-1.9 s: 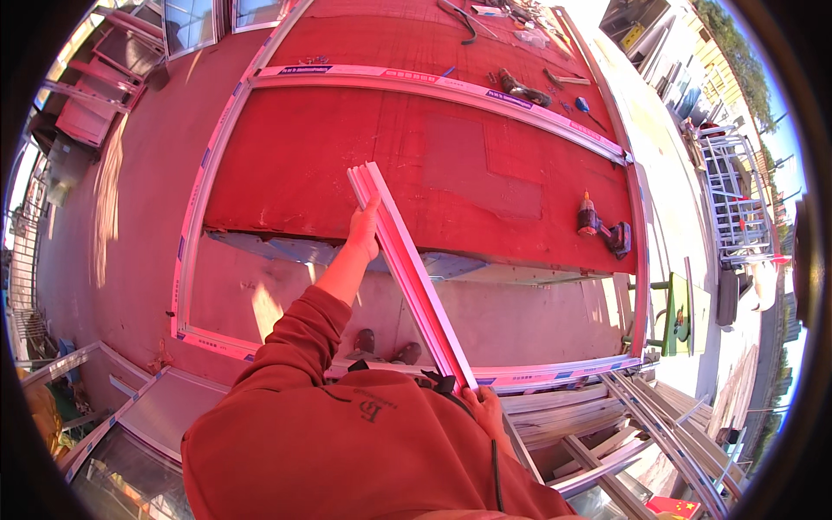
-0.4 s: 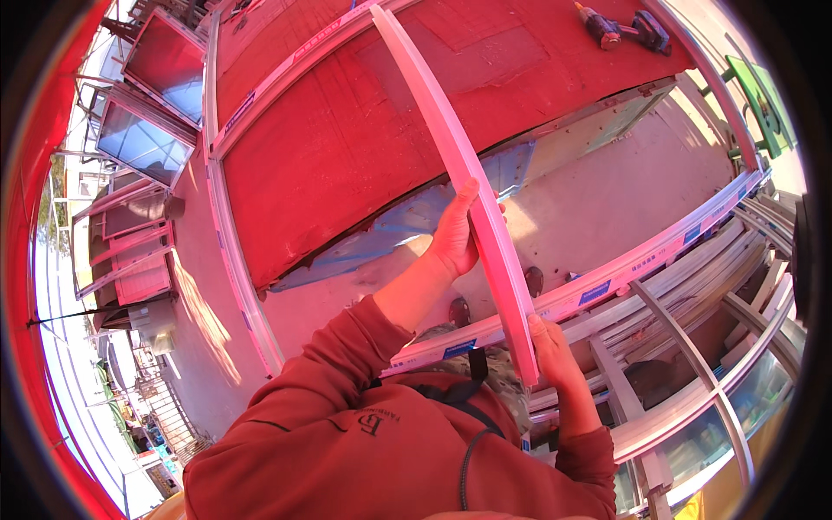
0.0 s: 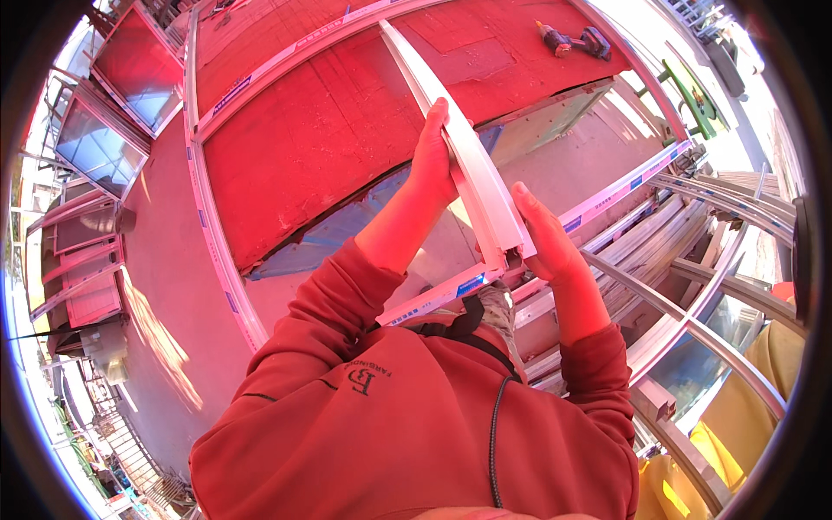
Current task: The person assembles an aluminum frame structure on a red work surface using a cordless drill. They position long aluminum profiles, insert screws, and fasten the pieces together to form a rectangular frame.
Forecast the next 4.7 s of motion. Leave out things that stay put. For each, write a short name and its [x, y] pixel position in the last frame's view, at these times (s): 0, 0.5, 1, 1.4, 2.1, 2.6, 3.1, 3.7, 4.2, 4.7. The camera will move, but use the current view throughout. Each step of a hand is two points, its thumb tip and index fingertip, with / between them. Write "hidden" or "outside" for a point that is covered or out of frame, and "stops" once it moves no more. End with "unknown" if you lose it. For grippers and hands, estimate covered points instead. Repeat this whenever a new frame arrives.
short aluminum profile: [462, 143] [424, 123] [419, 114] [436, 203] [466, 84] [455, 118] [425, 124] [431, 146] [446, 158] [442, 163]
left hand: [437, 98]/[467, 121] [397, 71]/[432, 95] [434, 141]/[418, 125] [378, 232]/[407, 190] [394, 27]/[406, 0] [484, 238]/[484, 248] [457, 261]/[456, 263] [456, 272]/[453, 276] [473, 267]/[469, 271] [467, 271]/[462, 275]
right hand: [520, 184]/[481, 211] [475, 153]/[428, 186] [479, 207]/[481, 187] [597, 215]/[602, 157] [569, 218]/[577, 204] [465, 175]/[470, 180] [434, 186]/[440, 188] [431, 186]/[443, 192] [446, 177]/[454, 187] [440, 181]/[450, 190]

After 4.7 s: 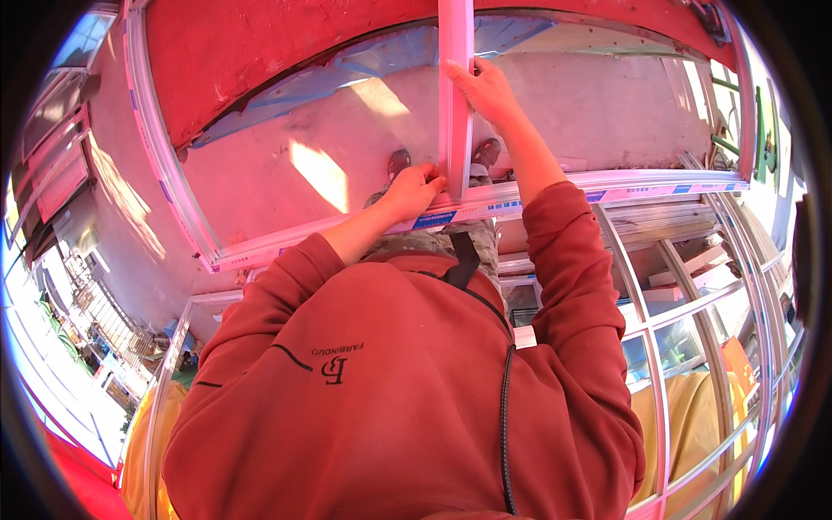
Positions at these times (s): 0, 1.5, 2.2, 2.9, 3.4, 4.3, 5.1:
short aluminum profile: [456, 39] [506, 88] [490, 22] outside outside outside outside
large rectangular aluminum frame: [455, 211] [564, 210] [547, 207] hidden hidden hidden hidden
left hand: [444, 181]/[437, 181] [530, 189]/[522, 193] [523, 188]/[518, 183] outside outside outside outside
right hand: [443, 65]/[456, 76] [645, 189]/[636, 184] [648, 186]/[644, 187] [528, 153]/[535, 149] [527, 157]/[533, 155] outside unknown

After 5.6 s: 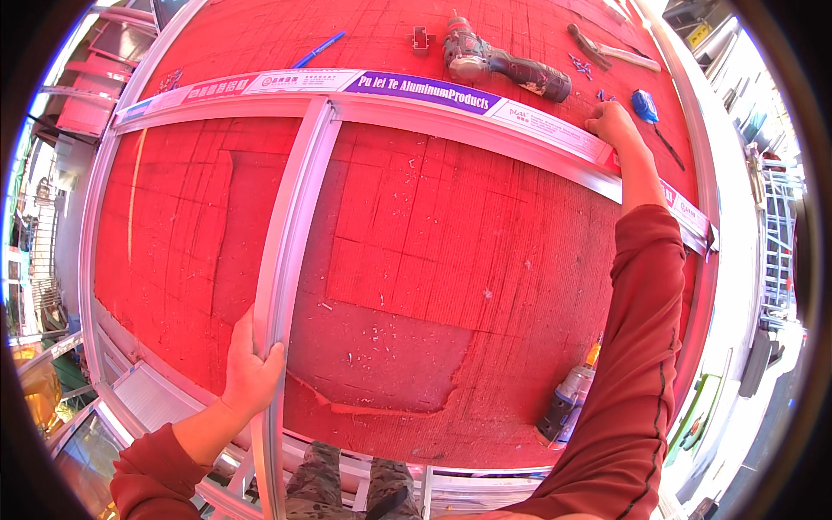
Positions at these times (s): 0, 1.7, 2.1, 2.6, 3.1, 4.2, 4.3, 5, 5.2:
short aluminum profile: [272, 312] [294, 318] [283, 371] stops
blue cordless drill with yellow-taped bit: [569, 403] [569, 403] [569, 403] [569, 403] [576, 382] outside outside [182, 509] outside
small metal screw: hidden hidden [392, 448] [384, 480] hidden [206, 519] outside outside outside
left hand: [276, 349]/[260, 305] [297, 326]/[277, 288] [407, 460]/[403, 440] [390, 489]/[378, 481] [346, 490]/[361, 494] [204, 511]/outside [201, 511]/outside [183, 519]/outside outside
right hand: [591, 126]/[595, 121] [427, 348]/[429, 344] [402, 447]/[394, 434] [479, 475]/[488, 454] [558, 399]/[585, 368] outside outside outside/[198, 513] outside

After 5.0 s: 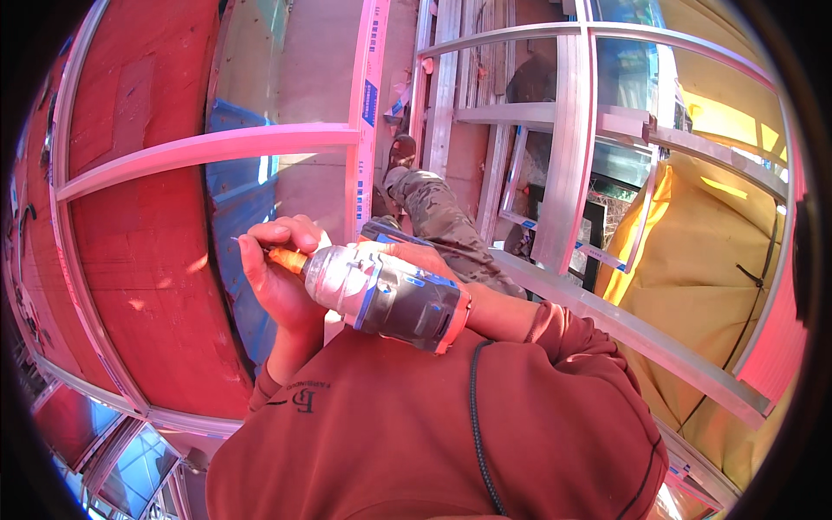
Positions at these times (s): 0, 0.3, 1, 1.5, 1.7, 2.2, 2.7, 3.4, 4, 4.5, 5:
short aluminum profile: [208, 147] [208, 147] [208, 147] [227, 151] [232, 133] [239, 125] [230, 139] [242, 150] [241, 160] [233, 167] [204, 162]
blue cordless drill with yellow-taped bit: [383, 292] [415, 297] [524, 177] [469, 189] [455, 192] [428, 186] [415, 193] [429, 172] [434, 162] [430, 164] [438, 158]
small metal screw: [238, 239] [256, 234] [411, 103] [380, 154] [371, 154] [362, 145] [326, 158] [340, 163] hidden hidden hidden
left hand: [236, 242]/[280, 241] [258, 238]/[312, 233] [279, 155]/[273, 155] [304, 138]/[313, 139] [310, 131]/[323, 132] [307, 129]/[327, 131] [294, 144]/[315, 140] [313, 149]/[326, 148] [291, 120]/[286, 132] [289, 129]/[285, 139] [174, 136]/[148, 151]
right hand: [376, 290]/[357, 257] [398, 307]/[382, 264] [497, 190]/[489, 169] [460, 207]/[462, 180] [452, 207]/[448, 183] [423, 195]/[420, 175] [415, 204]/[403, 186] [416, 185]/[405, 160] [421, 174]/[408, 153] [417, 175]/[407, 157] [426, 169]/[425, 161]

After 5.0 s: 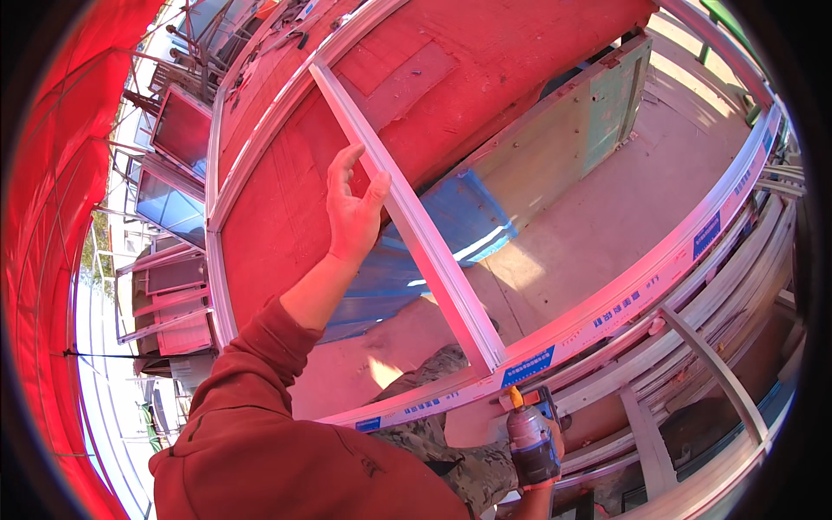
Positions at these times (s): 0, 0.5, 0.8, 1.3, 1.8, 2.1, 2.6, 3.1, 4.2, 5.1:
short aluminum profile: [406, 208] [406, 208] [406, 208] [406, 208] [406, 208] [406, 208] [385, 181] [396, 182] [412, 221] [428, 223]
blue cordless drill with yellow-taped bit: [533, 439] [539, 475] [537, 489] [517, 479] [517, 484] [506, 488] [478, 470] [471, 453] [517, 448] [534, 438]
small metal screw: hidden hidden hidden [512, 425] [530, 444] [509, 439] [480, 387] [481, 381] hidden hidden
left hand: [386, 172]/[366, 151] [418, 79]/[415, 78] [404, 81]/[405, 76] [508, 415]/[505, 397] [533, 435]/[529, 414] [516, 435]/[522, 400] [448, 256]/[463, 255] [469, 290]/[493, 286] [477, 297]/[473, 291] [483, 304]/[478, 294]
right hand: [518, 431]/[528, 423] [516, 472]/[526, 459] [519, 488]/[537, 471] [480, 481]/[499, 460] [480, 485]/[500, 473] [487, 489]/[505, 486] [474, 476]/[494, 458] [473, 457]/[484, 433] [501, 439]/[515, 416] [508, 438]/[526, 416]

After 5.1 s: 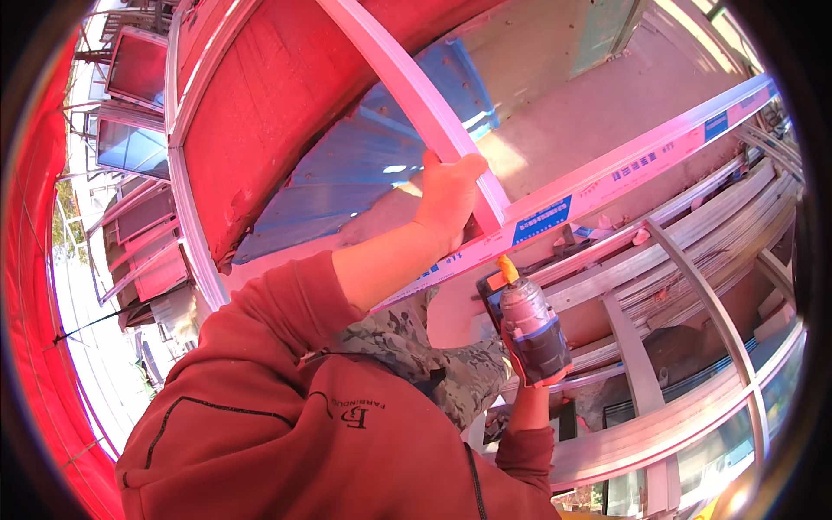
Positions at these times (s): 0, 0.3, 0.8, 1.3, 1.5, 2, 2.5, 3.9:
short aluminum profile: [410, 88] [391, 56] [387, 34] [393, 29] [376, 20] [359, 30] [359, 30] outside
large rectangular aluminum frame: [234, 26] [234, 26] outside outside outside outside outside hidden
blue cordless drill with yellow-taped bit: [530, 328] [514, 325] [699, 369] outside outside outside outside outside
left hand: [476, 161]/[469, 155] [478, 152]/[462, 146] [522, 174]/[493, 165] [546, 178]/[507, 163] [520, 195]/[497, 170] [479, 331]/[487, 328] [468, 292]/[495, 290] [482, 190]/[510, 198]
right hand: [504, 325]/[523, 300] [506, 335]/[509, 308] [722, 381]/[736, 324] outside outside outside outside unknown

